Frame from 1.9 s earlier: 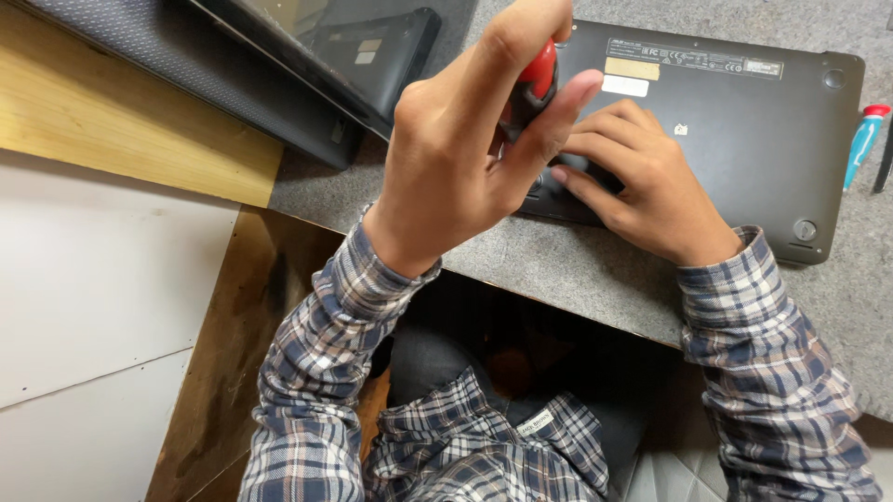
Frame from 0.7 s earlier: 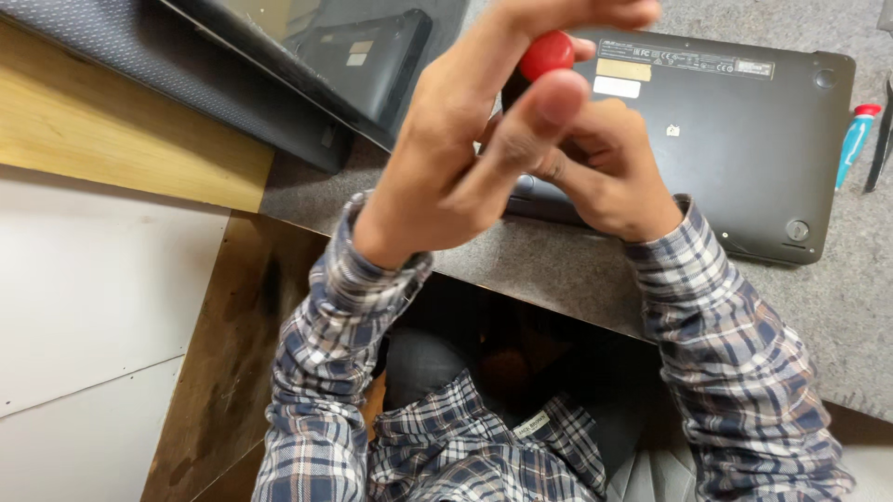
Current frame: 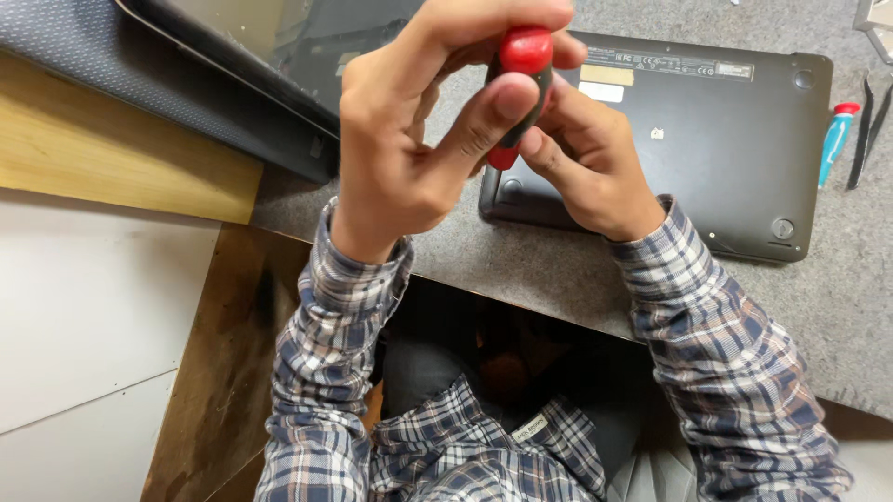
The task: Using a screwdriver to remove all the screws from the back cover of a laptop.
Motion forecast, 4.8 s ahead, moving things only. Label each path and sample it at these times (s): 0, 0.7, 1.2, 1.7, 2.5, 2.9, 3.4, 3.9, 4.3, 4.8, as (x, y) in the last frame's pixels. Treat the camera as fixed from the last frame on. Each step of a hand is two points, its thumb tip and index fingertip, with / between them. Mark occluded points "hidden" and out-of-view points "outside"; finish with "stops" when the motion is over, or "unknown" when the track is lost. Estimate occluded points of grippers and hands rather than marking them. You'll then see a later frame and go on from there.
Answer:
red and black screwdriver: (513, 109) (513, 121) (495, 123) (494, 119) (513, 73) outside outside outside outside outside
left hand: (534, 97)/(558, 24) (567, 108)/(549, 59) (576, 101)/(533, 69) (579, 95)/(544, 66) (552, 75)/outside outside outside outside outside outside
right hand: (526, 146)/(509, 136) (513, 182)/(495, 132) (509, 186)/(487, 124) (508, 183)/(488, 134) (546, 126)/(523, 62) (600, 72)/(617, 23) (582, 141)/(621, 93) (583, 146)/(626, 98) (582, 150)/(627, 97) (570, 120)/(584, 88)

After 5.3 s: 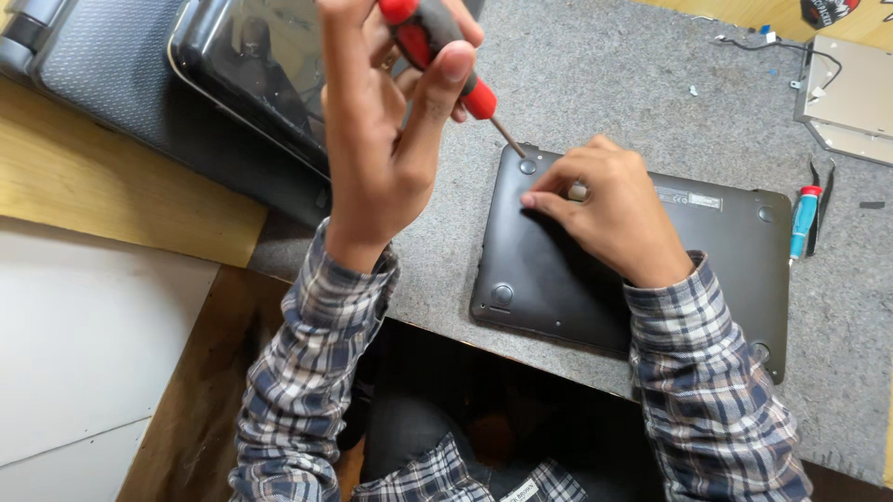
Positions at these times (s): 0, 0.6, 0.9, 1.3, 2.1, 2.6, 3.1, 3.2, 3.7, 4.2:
red and black screwdriver: (452, 64) (273, 294) (336, 308) (348, 311) (358, 315) (367, 316) (375, 318) (376, 317) (388, 320) (361, 314)
left hand: (456, 58)/(425, 13) (278, 319)/(211, 252) (344, 332)/(302, 267) (358, 338)/(316, 278) (367, 341)/(327, 284) (377, 342)/(339, 286) (387, 345)/(347, 287) (391, 344)/(351, 286) (403, 345)/(369, 290) (375, 338)/(333, 283)
right hand: (518, 214)/(535, 212) (469, 313)/(494, 316) (468, 322)/(477, 312) (479, 324)/(478, 307) (481, 312)/(478, 306) stops

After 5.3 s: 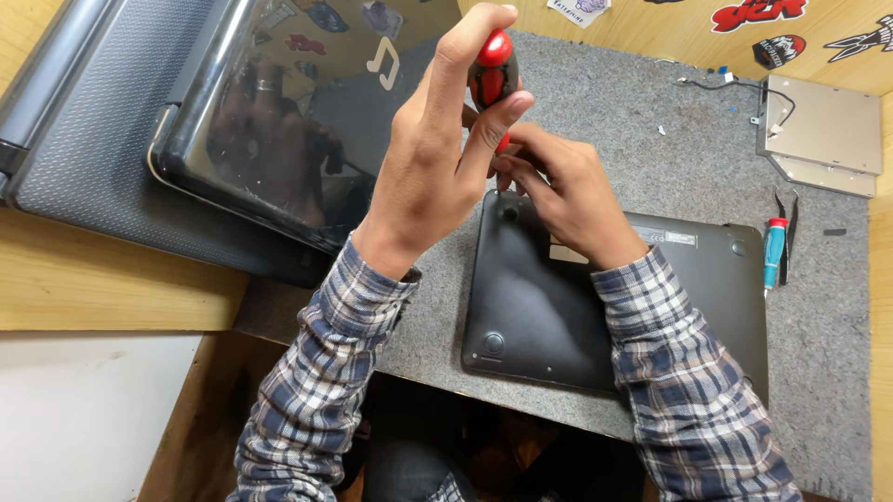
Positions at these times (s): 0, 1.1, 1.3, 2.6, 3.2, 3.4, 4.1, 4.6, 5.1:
red and black screwdriver: (497, 105) (512, 92) (510, 88) (534, 99) (556, 90) (549, 88) (552, 94) (526, 106) (513, 105)
left hand: (522, 102)/(509, 29) (536, 75)/(552, 5) (537, 72)/(549, 6) (578, 79)/(573, 12) (571, 69)/(609, 3) (593, 69)/(582, 20) (617, 80)/(554, 40) (619, 77)/(567, 58) (593, 58)/(548, 27)
right hand: (505, 166)/(494, 155) (509, 159)/(506, 161) (509, 157)/(504, 163) (512, 147)/(505, 145) (539, 125)/(543, 95) (527, 139)/(532, 93) (517, 136)/(519, 112) (514, 141)/(519, 116) (502, 146)/(507, 109)

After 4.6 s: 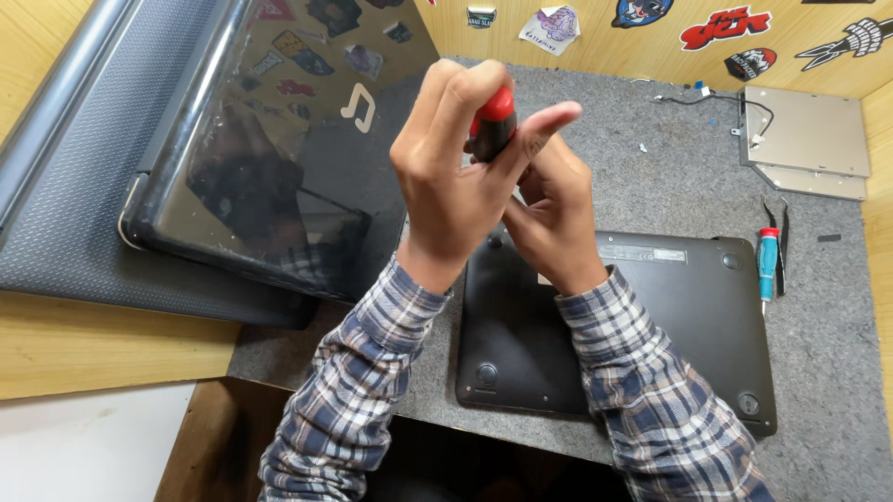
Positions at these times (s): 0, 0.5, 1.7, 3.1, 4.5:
red and black screwdriver: (490, 144) (476, 144) (485, 128) (497, 138) (511, 138)
left hand: (569, 117)/(518, 102) (542, 100)/(494, 76) (545, 98)/(490, 78) (543, 104)/(508, 74) (552, 123)/(525, 78)
right hand: (486, 174)/(489, 151) (474, 180)/(476, 145) (493, 172)/(497, 133) (496, 175)/(504, 128) (490, 180)/(496, 138)

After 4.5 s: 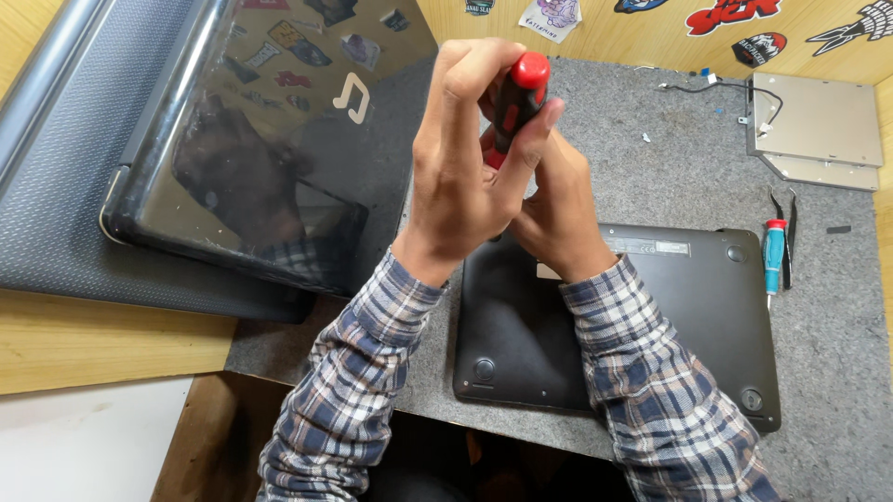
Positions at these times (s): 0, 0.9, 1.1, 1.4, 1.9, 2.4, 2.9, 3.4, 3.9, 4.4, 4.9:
red and black screwdriver: (508, 128) (506, 120) (501, 122) (479, 123) (478, 123) (487, 124) (515, 134) (528, 129) (507, 132) (512, 127) (523, 131)
left hand: (549, 112)/(520, 64) (548, 103)/(520, 44) (549, 89)/(516, 53) (516, 98)/(483, 52) (478, 117)/(469, 43) (495, 117)/(485, 47) (551, 119)/(530, 64) (586, 89)/(555, 75) (601, 105)/(518, 84) (588, 105)/(524, 71) (587, 120)/(530, 78)
right hand: (488, 172)/(494, 129) (489, 165)/(496, 117) (503, 178)/(491, 151) (497, 174)/(483, 116) (502, 175)/(486, 146) (506, 172)/(485, 134) (531, 168)/(504, 182) (524, 166)/(524, 201) (526, 162)/(505, 171) (533, 152)/(518, 90) (543, 148)/(504, 170)

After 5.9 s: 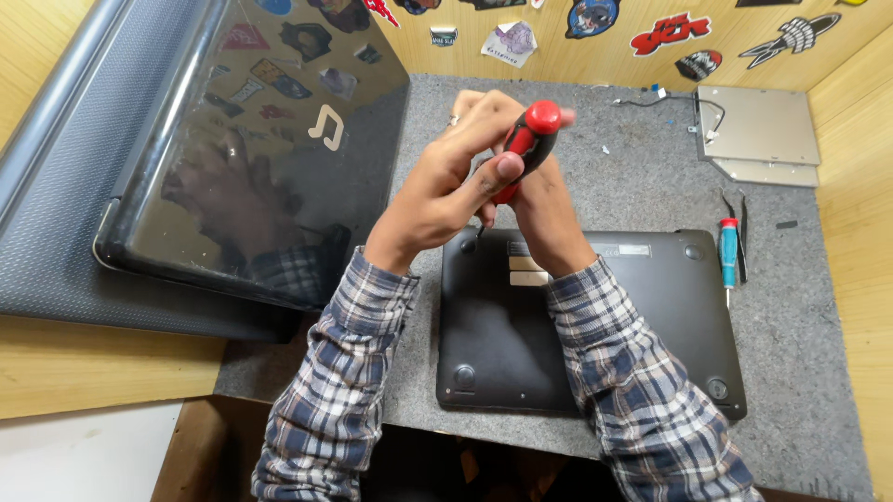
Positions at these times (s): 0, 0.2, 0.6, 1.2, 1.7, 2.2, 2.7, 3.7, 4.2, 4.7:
red and black screwdriver: (516, 165) (492, 157) (512, 177) (477, 165) (480, 164) (594, 161) (601, 163) (662, 166) (677, 167) (674, 162)
left hand: (523, 165)/(555, 125) (512, 166)/(499, 140) (505, 173)/(531, 129) (528, 157)/(488, 158) (525, 112)/(465, 167) (624, 123)/(593, 143) (670, 138)/(617, 148) (798, 178)/(709, 130) (781, 164)/(782, 119) (836, 161)/(737, 142)
right hand: (496, 151)/(478, 160) (515, 145)/(483, 172) (484, 169)/(494, 204) (621, 243)/(604, 231) (631, 270)/(622, 244) (601, 245)/(588, 225) (593, 233)/(598, 226) (617, 217)/(627, 207) (631, 202)/(642, 166) (620, 217)/(640, 181)

